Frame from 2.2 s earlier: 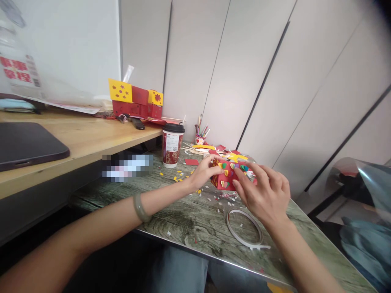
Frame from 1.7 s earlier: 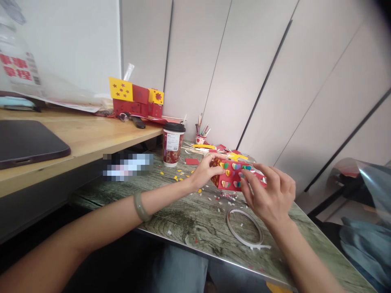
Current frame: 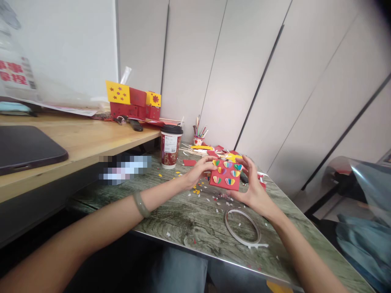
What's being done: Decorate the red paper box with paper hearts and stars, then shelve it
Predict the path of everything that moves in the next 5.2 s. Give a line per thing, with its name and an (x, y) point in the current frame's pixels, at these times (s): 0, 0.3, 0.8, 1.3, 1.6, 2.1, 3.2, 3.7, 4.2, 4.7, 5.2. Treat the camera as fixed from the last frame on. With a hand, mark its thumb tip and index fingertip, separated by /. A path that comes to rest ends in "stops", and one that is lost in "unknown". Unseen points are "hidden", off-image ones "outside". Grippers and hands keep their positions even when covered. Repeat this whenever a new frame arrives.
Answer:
red paper box with hearts and stars: (226, 174) (228, 174) (230, 170) (227, 180) (227, 168) (226, 177) (233, 181) stops
left hand: (217, 168)/(218, 159) (213, 168)/(219, 157) (223, 189)/(222, 154) (220, 189)/(232, 163) (218, 182)/(220, 154) (209, 182)/(222, 163) (222, 180)/(227, 178) (225, 179)/(229, 179) (229, 180)/(230, 182) (229, 180)/(228, 187) (229, 179)/(232, 182)
right hand: (228, 190)/(243, 156) (231, 188)/(242, 158) (230, 186)/(249, 156) (230, 189)/(238, 161) (231, 187)/(253, 154) (235, 185)/(238, 164) (233, 190)/(233, 171) (234, 191)/(233, 171) (234, 190)/(232, 171) (233, 182)/(233, 172) (233, 182)/(237, 168)

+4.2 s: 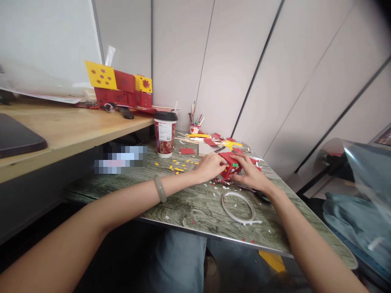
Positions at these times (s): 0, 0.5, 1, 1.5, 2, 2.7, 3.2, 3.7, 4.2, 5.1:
red paper box with hearts and stars: (230, 165) (229, 166) (229, 165) (242, 164) stops
small blue paper heart: hidden hidden (228, 163) (234, 164) (237, 162) (243, 165) (245, 167) (245, 167) hidden hidden
left hand: (225, 165)/(227, 167) (226, 165)/(225, 172) (226, 165)/(228, 167) (231, 164)/(231, 166) (234, 162)/(233, 164) (240, 166)/(240, 167) stops
right hand: (230, 175)/(229, 157) (230, 167)/(229, 157) (230, 167)/(234, 154) (236, 168)/(236, 170) (243, 167)/(239, 166) (246, 167)/(243, 170) (247, 169)/(244, 170) (249, 169)/(245, 171) (247, 168)/(245, 172) (247, 168)/(248, 172)

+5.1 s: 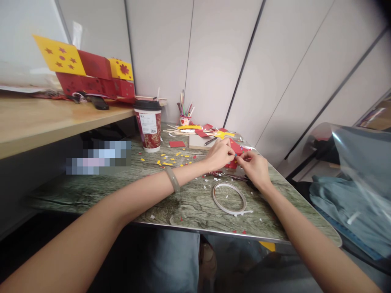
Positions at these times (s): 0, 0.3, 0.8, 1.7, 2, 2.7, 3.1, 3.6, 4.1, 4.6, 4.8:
left hand: (233, 154)/(233, 159) (233, 154)/(234, 159) (233, 154)/(234, 159) (231, 154)/(234, 157) (232, 154)/(236, 149) (229, 153)/(237, 154) (229, 154)/(234, 155) (230, 152)/(233, 156) (230, 152)/(234, 154) stops

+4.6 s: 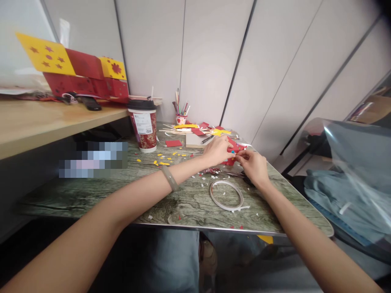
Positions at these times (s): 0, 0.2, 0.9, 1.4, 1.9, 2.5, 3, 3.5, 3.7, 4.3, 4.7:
red paper box with hearts and stars: (232, 152) (232, 152) (231, 152) (231, 152) (231, 153) (233, 152) (232, 153) (226, 150) (223, 148) (229, 136) (226, 134)
left hand: (234, 154)/(231, 151) (233, 152)/(232, 150) (233, 151)/(232, 150) (231, 151)/(232, 150) (229, 152)/(232, 149) (236, 154)/(233, 150) (231, 150)/(233, 148) (217, 162)/(224, 137) (219, 157)/(220, 133) (224, 147)/(217, 129) (222, 147)/(216, 131)

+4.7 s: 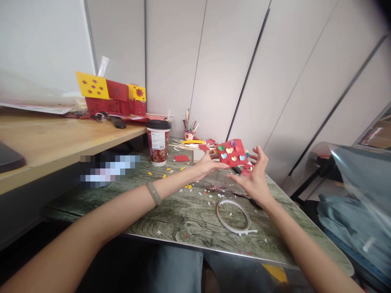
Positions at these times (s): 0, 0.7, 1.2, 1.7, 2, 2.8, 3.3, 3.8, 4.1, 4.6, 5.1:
red paper box with hearts and stars: (232, 154) (234, 159) (233, 160) (233, 159) (233, 159) (234, 159) (237, 159) stops
left hand: (229, 167)/(222, 151) (224, 161)/(226, 158) (226, 161)/(228, 159) (223, 159)/(225, 159) (223, 160)/(225, 160) (226, 162)/(227, 159) (224, 160)/(220, 154) (223, 161)/(221, 158) (225, 163)/(221, 157) (236, 175)/(223, 153) (224, 166)/(222, 158)
right hand: (229, 174)/(257, 146) (235, 174)/(254, 149) (235, 173)/(253, 149) (234, 174)/(253, 150) (234, 174)/(253, 150) (234, 173)/(254, 149) (236, 172)/(259, 148) (236, 173)/(257, 149) (236, 172)/(257, 149) (236, 172)/(253, 149) (233, 176)/(255, 149)

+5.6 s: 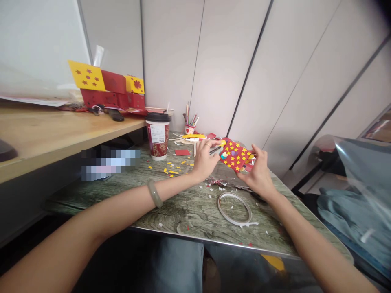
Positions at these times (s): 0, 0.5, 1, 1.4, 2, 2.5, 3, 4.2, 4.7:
red paper box with hearts and stars: (236, 155) (234, 156) (233, 156) (232, 156) (231, 157) (232, 156) (233, 156) (226, 166) (228, 169)
left hand: (218, 155)/(221, 146) (227, 158)/(228, 154) (227, 158)/(227, 156) (229, 157)/(225, 156) (224, 155)/(225, 157) (228, 156)/(226, 153) (229, 156)/(231, 155) (207, 167)/(223, 158) (211, 163)/(226, 158)
right hand: (238, 170)/(252, 144) (237, 169)/(249, 145) (236, 169)/(247, 145) (236, 168)/(244, 145) (235, 170)/(244, 147) (236, 170)/(243, 147) (235, 170)/(244, 147) (239, 175)/(237, 157) (249, 172)/(242, 159)

